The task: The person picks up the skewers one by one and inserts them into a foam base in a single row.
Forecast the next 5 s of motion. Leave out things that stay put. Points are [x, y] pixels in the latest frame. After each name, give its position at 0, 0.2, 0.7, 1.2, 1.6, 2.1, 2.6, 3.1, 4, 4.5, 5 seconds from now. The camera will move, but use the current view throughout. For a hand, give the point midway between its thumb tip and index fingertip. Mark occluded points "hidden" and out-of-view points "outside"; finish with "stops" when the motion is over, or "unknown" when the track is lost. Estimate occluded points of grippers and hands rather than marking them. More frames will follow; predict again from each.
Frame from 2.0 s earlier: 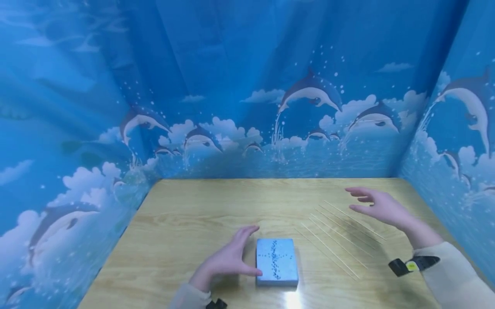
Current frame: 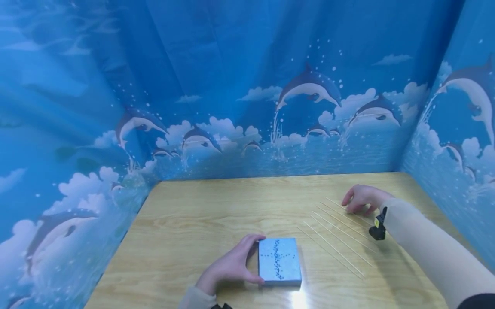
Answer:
thin bamboo skewer: [357, 216] [355, 216] [356, 216] [354, 215] [354, 209] [348, 198] [334, 190] [323, 194] [273, 223] [261, 230] [259, 229]
right hand: [346, 209] [346, 210] [348, 212] [348, 211] [347, 202] [345, 189] [334, 190] [323, 195] [272, 222] [260, 228] [258, 227]

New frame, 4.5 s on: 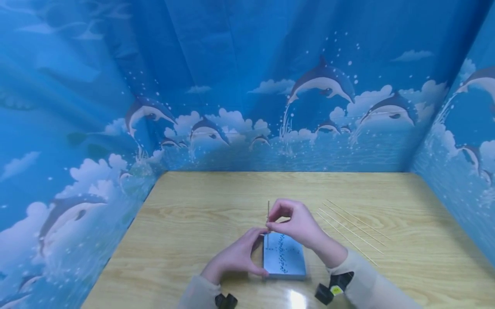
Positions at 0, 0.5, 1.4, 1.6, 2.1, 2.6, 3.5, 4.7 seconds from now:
right hand: [268, 223] [266, 222] [266, 227] [266, 229] [265, 230] [290, 212] [343, 200] [351, 209]

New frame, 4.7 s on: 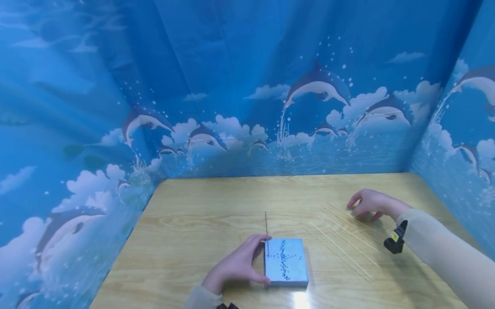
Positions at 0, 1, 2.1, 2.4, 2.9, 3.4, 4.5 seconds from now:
thin bamboo skewer: [359, 223] [357, 222] [353, 211] [344, 204] [335, 196] [325, 191] [285, 215]
right hand: [351, 212] [352, 220] [347, 203] [342, 199] [335, 193] [326, 194] [286, 222]

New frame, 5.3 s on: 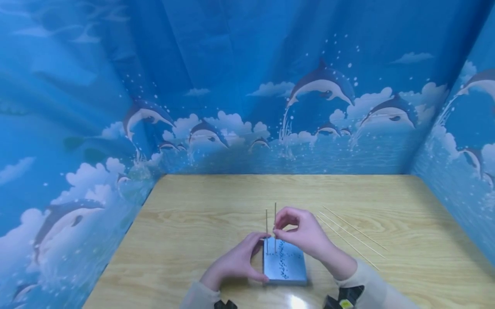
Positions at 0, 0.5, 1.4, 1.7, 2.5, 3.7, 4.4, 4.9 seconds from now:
right hand: [274, 231] [273, 231] [275, 234] [275, 235] [274, 235] [296, 220] [336, 208] [347, 212]

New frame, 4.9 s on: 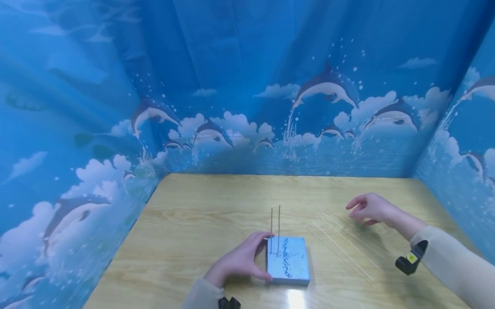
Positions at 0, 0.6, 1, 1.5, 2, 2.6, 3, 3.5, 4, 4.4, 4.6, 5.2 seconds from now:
thin bamboo skewer: [359, 229] [359, 229] [357, 230] [358, 229] [359, 227] [364, 217] [359, 199] [335, 202] [310, 207] [299, 214] [293, 220] [287, 230]
right hand: [350, 213] [351, 222] [350, 226] [351, 227] [352, 221] [356, 209] [353, 200] [330, 205] [308, 213] [296, 219] [290, 225] [285, 232]

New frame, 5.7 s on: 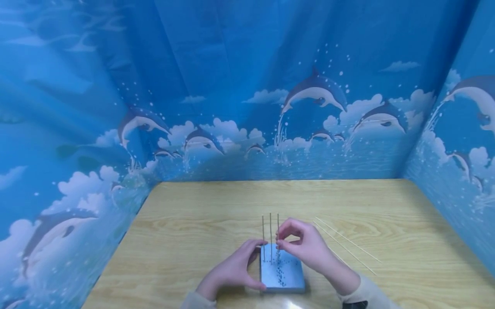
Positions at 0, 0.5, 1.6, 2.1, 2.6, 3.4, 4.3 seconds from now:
right hand: [277, 240] [277, 241] [277, 242] [278, 241] [303, 225] [340, 216] [345, 227]

